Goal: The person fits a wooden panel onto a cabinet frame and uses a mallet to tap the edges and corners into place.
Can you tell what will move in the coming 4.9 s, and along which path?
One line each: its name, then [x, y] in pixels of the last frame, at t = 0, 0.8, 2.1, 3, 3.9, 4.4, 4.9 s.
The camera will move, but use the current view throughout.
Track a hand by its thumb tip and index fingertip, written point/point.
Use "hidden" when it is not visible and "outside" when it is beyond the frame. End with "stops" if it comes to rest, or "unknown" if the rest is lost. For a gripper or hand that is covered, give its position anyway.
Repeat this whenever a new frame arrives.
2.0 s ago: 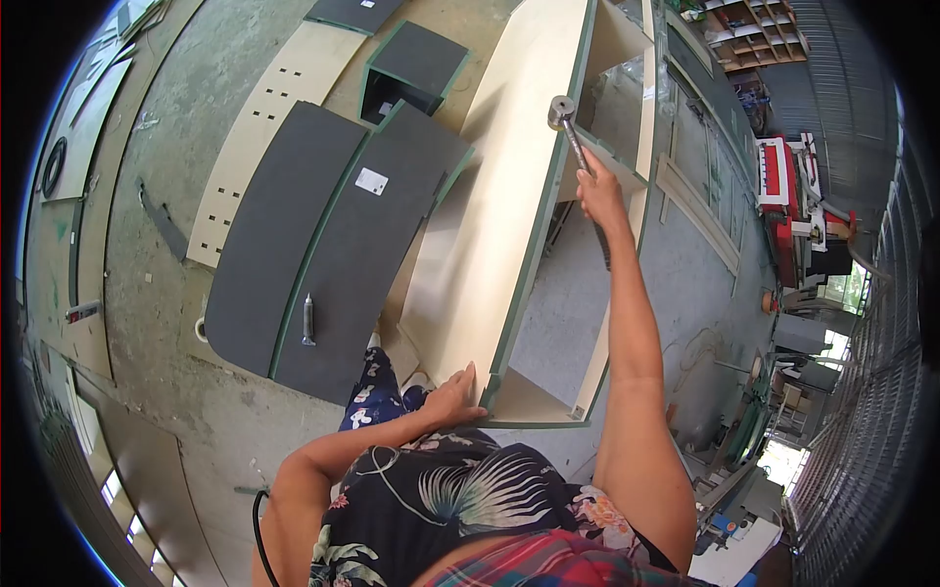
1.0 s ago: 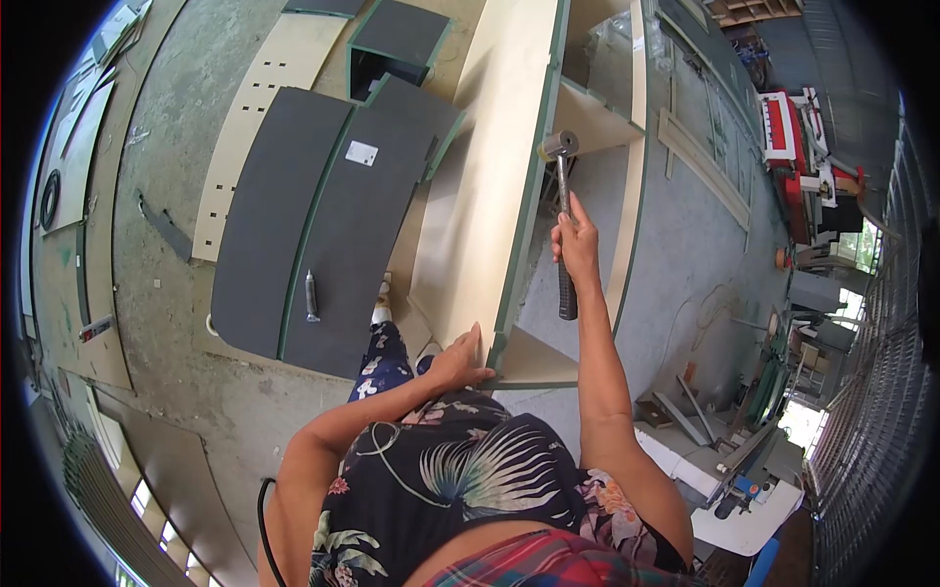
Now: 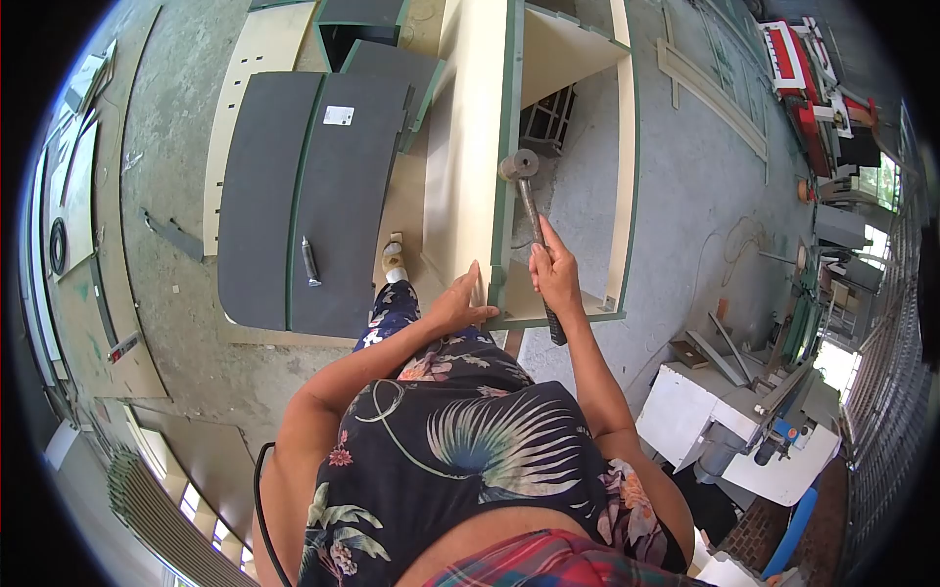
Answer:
metal-shafted mallet: [533, 220] [528, 260] [663, 378] [655, 271] [678, 212] [685, 172] [668, 123]
left hand: [495, 314]/[472, 261] [493, 313]/[470, 261] [592, 299]/[577, 275] [590, 291]/[579, 275] [616, 262]/[603, 254] [661, 250]/[638, 242] [657, 170]/[642, 156]
right hand: [536, 248]/[541, 217] [533, 294]/[537, 263] [658, 392]/[660, 378] [666, 283]/[659, 273] [689, 219]/[679, 209] [699, 183]/[688, 175] [681, 132]/[670, 126]

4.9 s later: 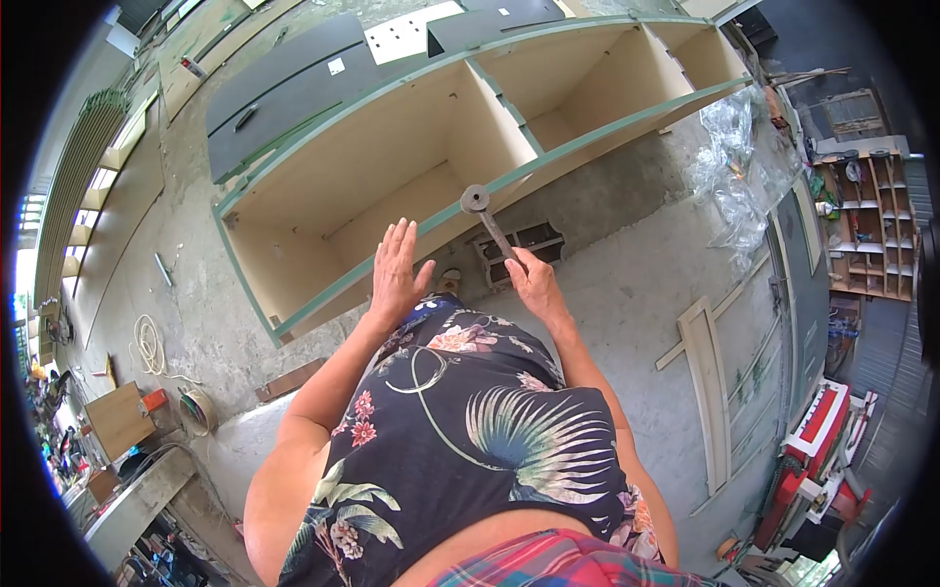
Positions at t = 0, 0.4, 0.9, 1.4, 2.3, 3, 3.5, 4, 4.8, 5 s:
metal-shafted mallet: [502, 242] [522, 224] [570, 195] [639, 164] [696, 146] [700, 125] [722, 117] [727, 109] [746, 106] [748, 104]
right hand: [508, 262]/[510, 253] [528, 244]/[528, 238] [576, 212]/[573, 209] [650, 180]/[644, 180] [708, 161]/[700, 154] [713, 138]/[705, 132] [729, 127]/[723, 124] [737, 120]/[730, 116] [752, 115]/[747, 113] [755, 114]/[749, 112]

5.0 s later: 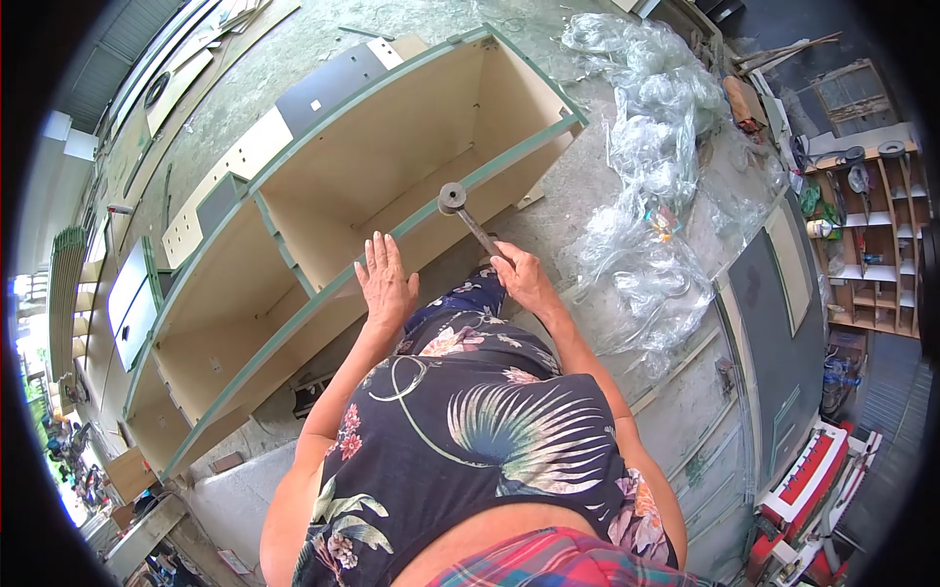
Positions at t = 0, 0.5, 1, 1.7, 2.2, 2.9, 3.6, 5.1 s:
metal-shafted mallet: [482, 236] [562, 179] [582, 120] [612, 133] [623, 116] [600, 74] [547, 27] outside
left hand: [411, 278]/[386, 237] [484, 212]/[463, 166] [506, 196]/[487, 153] [518, 178]/[493, 139] [572, 142]/[541, 112] [572, 126]/[549, 101] [578, 98]/[550, 97] [501, 30]/[481, 41]
right hand: [496, 260]/[494, 249] [572, 197]/[567, 192] [605, 131]/[601, 124] [630, 145]/[620, 140] [645, 125]/[631, 121] [622, 79]/[609, 76] [569, 23]/[555, 24] outside

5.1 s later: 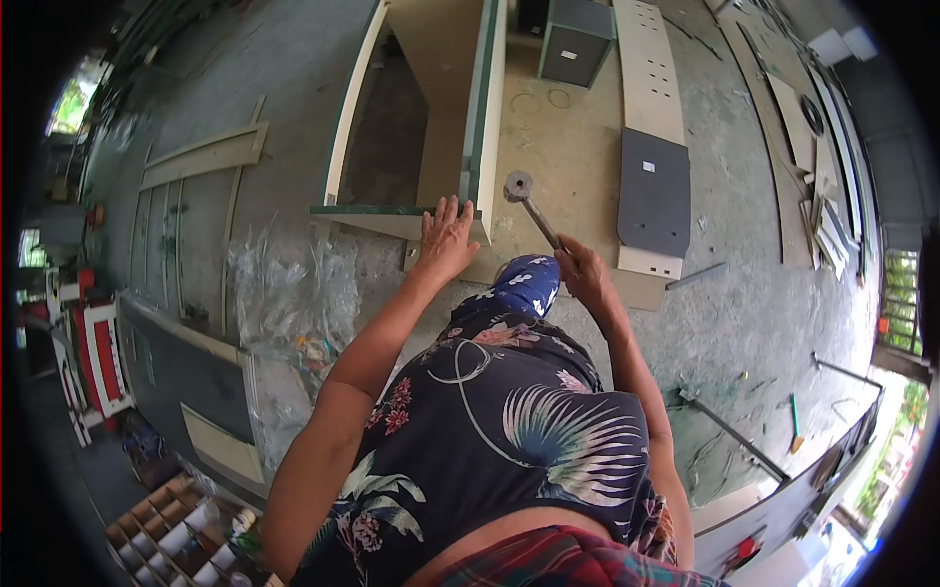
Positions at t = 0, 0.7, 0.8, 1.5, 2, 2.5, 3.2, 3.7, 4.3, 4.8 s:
metal-shafted mallet: [546, 229] [518, 186] [520, 167] [523, 114] [520, 71] [531, 15] [533, 17] outside outside outside
left hand: [473, 245]/[466, 202] [490, 248]/[465, 209] [491, 244]/[464, 210] [500, 163]/[475, 141] [503, 126]/[472, 109] [515, 91]/[474, 75] [511, 86]/[471, 80] [509, 31]/[473, 28] [516, 27]/[483, 19] [509, 7]/[479, 4]
right hand: [558, 254]/[557, 244] [549, 195]/[537, 188] [552, 177]/[538, 167] [546, 121]/[538, 121] [546, 73]/[537, 76] [554, 18]/[545, 23] [556, 19]/[547, 22] outside outside outside

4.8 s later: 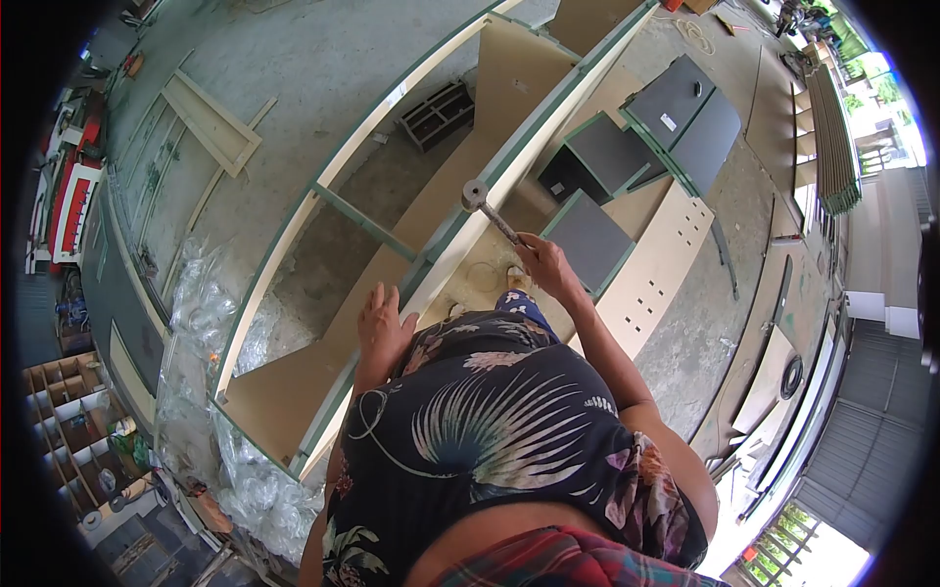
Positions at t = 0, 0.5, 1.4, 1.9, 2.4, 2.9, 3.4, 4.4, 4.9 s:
metal-shafted mallet: [504, 227] [541, 186] [604, 92] [614, 76] [607, 90] [575, 130] [536, 183] [498, 251] [501, 255]
left hand: [415, 318]/[391, 288] [472, 260]/[452, 225] [482, 255]/[451, 230] unknown
right hand: [520, 250]/[518, 243] [559, 205]/[553, 202] [614, 102]/[606, 104] [621, 86]/[615, 88] [615, 105]/[607, 106] [587, 147]/[578, 144] [550, 203]/[543, 199] [512, 271]/[511, 260] [518, 280]/[516, 272]

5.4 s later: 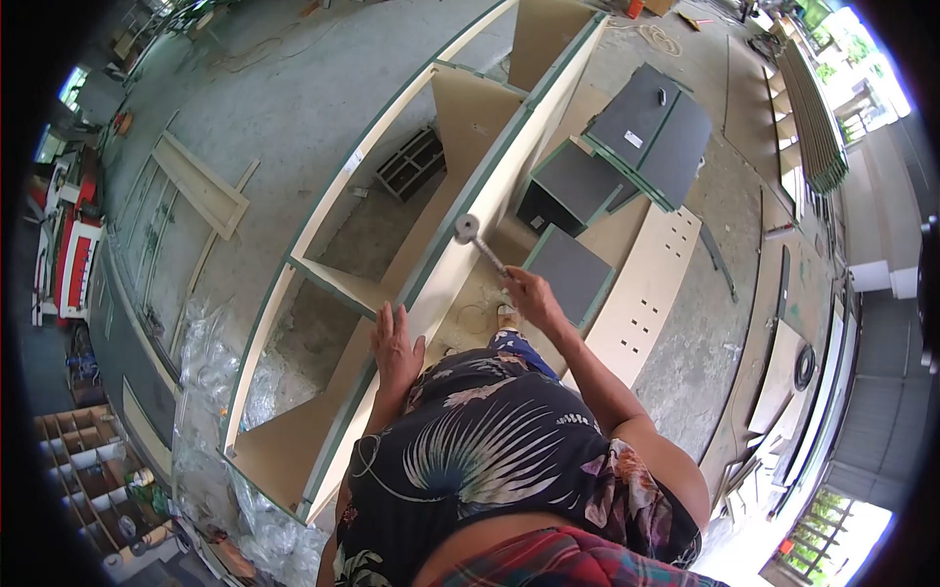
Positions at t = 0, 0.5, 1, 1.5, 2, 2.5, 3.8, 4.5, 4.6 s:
metal-shafted mallet: [493, 260] [556, 113] [562, 102] [487, 140] [446, 296] [452, 298] [485, 214] [397, 355] [392, 363]
left hand: [421, 340]/[398, 306] [431, 329]/[399, 304] [438, 324]/[400, 304] [430, 320]/[395, 303] [400, 387]/[362, 381] [395, 396]/[362, 383] [400, 381]/[359, 382] [391, 430]/[363, 429] [386, 446]/[366, 440]
right hand: [508, 281]/[507, 273] [561, 127]/[556, 127] [565, 111]/[560, 117] [499, 156]/[490, 158] [469, 305]/[459, 295] [467, 314]/[462, 304] [504, 230]/[495, 226] [417, 355]/[414, 351] [410, 364]/[406, 359]

